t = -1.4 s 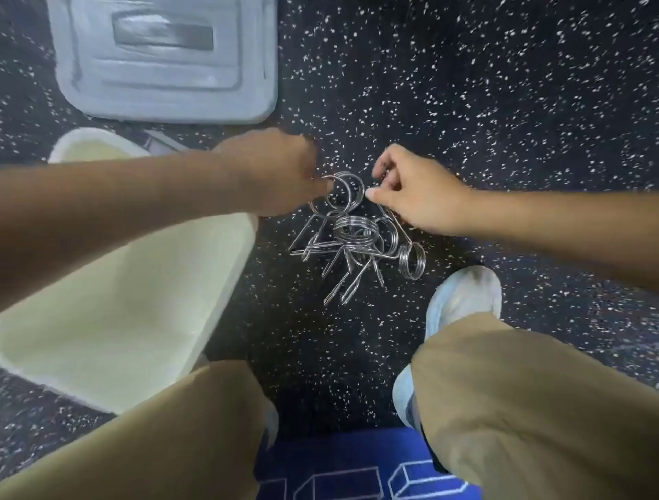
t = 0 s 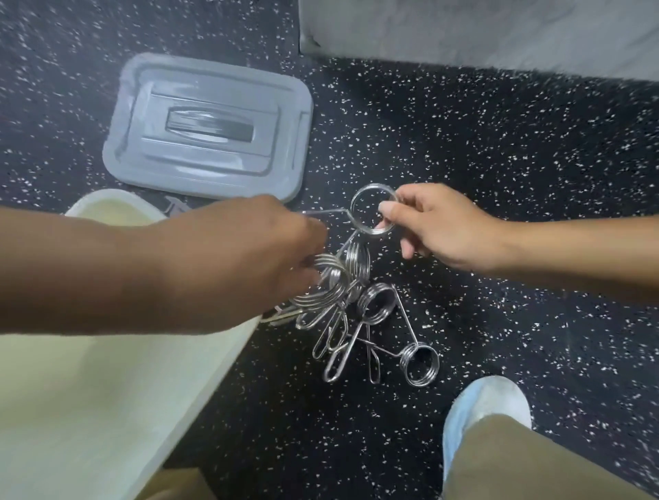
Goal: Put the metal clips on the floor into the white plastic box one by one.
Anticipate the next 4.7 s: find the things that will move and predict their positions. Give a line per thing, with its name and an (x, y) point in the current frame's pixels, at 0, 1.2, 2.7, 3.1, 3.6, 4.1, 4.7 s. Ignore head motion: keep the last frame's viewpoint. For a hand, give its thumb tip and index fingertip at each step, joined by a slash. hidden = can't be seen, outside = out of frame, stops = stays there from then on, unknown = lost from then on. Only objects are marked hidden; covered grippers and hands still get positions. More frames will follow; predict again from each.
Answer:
metal spring clip: (321, 283) hidden (41, 400) (84, 402) stops
metal spring clip: (367, 210) (392, 200) (14, 274) outside (166, 340) (195, 325) (152, 305)
left hand: (326, 271)/(298, 271) (75, 285)/(143, 307) (80, 370)/(117, 310) (84, 360)/(90, 337) (30, 382)/(35, 374) (39, 378)/(41, 375) (65, 340)/(75, 334)
right hand: (381, 203)/(382, 226) (421, 214)/(418, 248) outside/(69, 352) outside (110, 307)/(122, 315) (123, 286)/(153, 285) (129, 270)/(194, 305)

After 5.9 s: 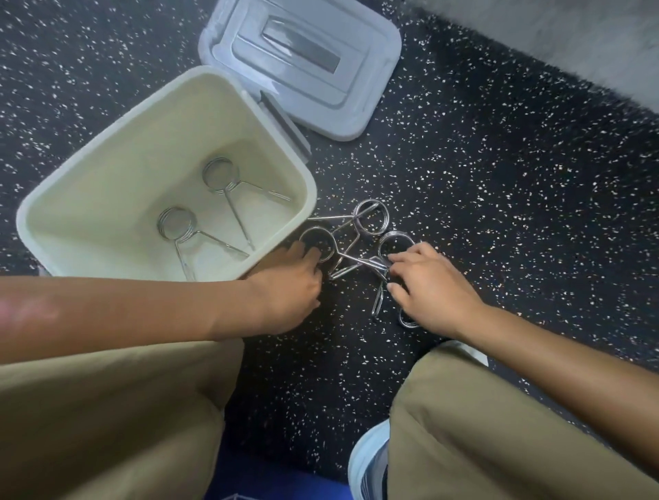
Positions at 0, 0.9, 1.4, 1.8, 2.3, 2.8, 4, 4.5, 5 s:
metal spring clip: (327, 249) (353, 245) (352, 216) (282, 173) (168, 184) (181, 227) (182, 251) stops
metal spring clip: (391, 250) (409, 256) (444, 226) (466, 193) (392, 198) (339, 195) (208, 192) (196, 174) (229, 185)
left hand: (318, 299)/(299, 279) (313, 276)/(321, 281) (342, 218)/(355, 197) (255, 127)/(288, 114) (152, 140)/(180, 156) (156, 203)/(191, 198) (213, 209)/(219, 155) (174, 182)/(198, 137) (206, 191)/(233, 167)
right hand: (389, 281)/(389, 277) (392, 299)/(408, 283) (421, 282)/(447, 250) (442, 245)/(462, 213) (378, 235)/(388, 222) (329, 216)/(368, 196) (245, 201)/(229, 197) (309, 227)/(292, 216) (373, 232)/(355, 228)

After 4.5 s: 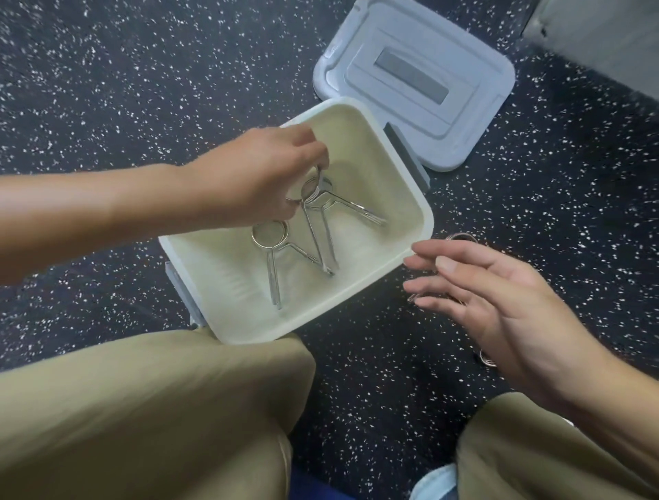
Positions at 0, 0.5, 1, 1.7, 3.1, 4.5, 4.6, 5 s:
metal spring clip: (317, 196) (330, 205) stops
metal spring clip: (457, 240) (457, 240) (457, 240) (470, 257) (490, 232) (283, 239) (281, 233) (275, 221)
metal spring clip: (486, 357) (486, 357) (486, 357) (487, 341) (525, 276) (362, 193) (345, 187) (311, 192)
left hand: (291, 200)/(319, 161) (306, 208)/(333, 187) (368, 208)/(354, 194) (455, 263)/(464, 255) (500, 212)/(485, 207) (270, 229)/(266, 231) (276, 229)/(268, 228) (276, 230)/(270, 216)
right hand: (446, 267)/(416, 251) (499, 278)/(473, 268) (553, 267)/(537, 262) (501, 337)/(489, 322) (556, 273)/(566, 289) (377, 184)/(384, 222) (360, 176)/(367, 213) (317, 186)/(321, 213)

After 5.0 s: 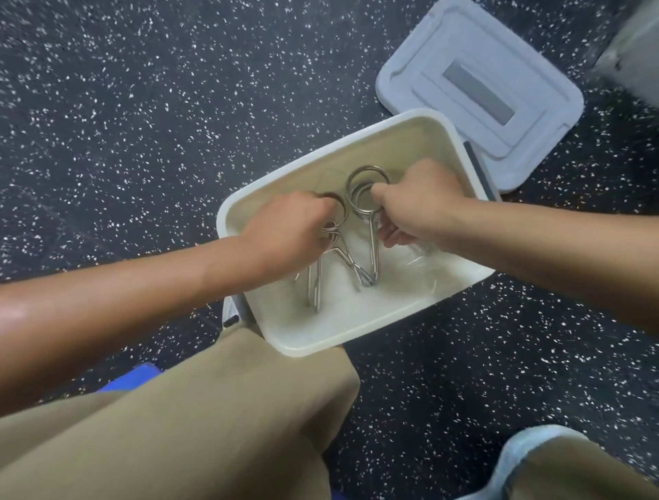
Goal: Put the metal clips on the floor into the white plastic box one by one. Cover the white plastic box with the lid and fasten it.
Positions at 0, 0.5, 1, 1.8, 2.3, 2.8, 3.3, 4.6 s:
gray plastic box lid: (479, 93) (479, 93) (479, 93) (479, 93) (475, 101) (526, 9) (438, 104) (356, 224)
left hand: (328, 234)/(323, 219) (328, 229)/(319, 218) (344, 187)/(327, 194) (351, 193)/(321, 209) (372, 174)/(340, 189) (364, 138)/(332, 154) (282, 97)/(249, 124) (262, 235)/(232, 238)
right hand: (381, 196)/(381, 224) (382, 198)/(390, 234) (457, 69)/(454, 108) (464, 91)/(483, 86) (470, 93)/(496, 67) (524, 1)/outside (398, 105)/(422, 101) (413, 163)/(438, 108)

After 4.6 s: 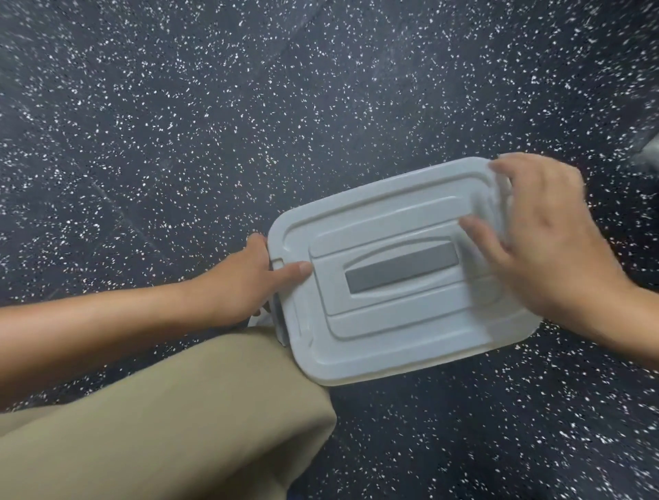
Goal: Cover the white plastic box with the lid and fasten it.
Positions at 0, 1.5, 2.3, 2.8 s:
gray plastic box lid: (402, 268) (405, 277) (426, 263) (426, 263)
left hand: (313, 263)/(279, 260) (467, 266)/(437, 261) (472, 274)/(444, 279) (533, 284)/(489, 272)
right hand: (466, 223)/(494, 176) (487, 249)/(515, 234) (524, 236)/(521, 274) (621, 279)/(593, 315)

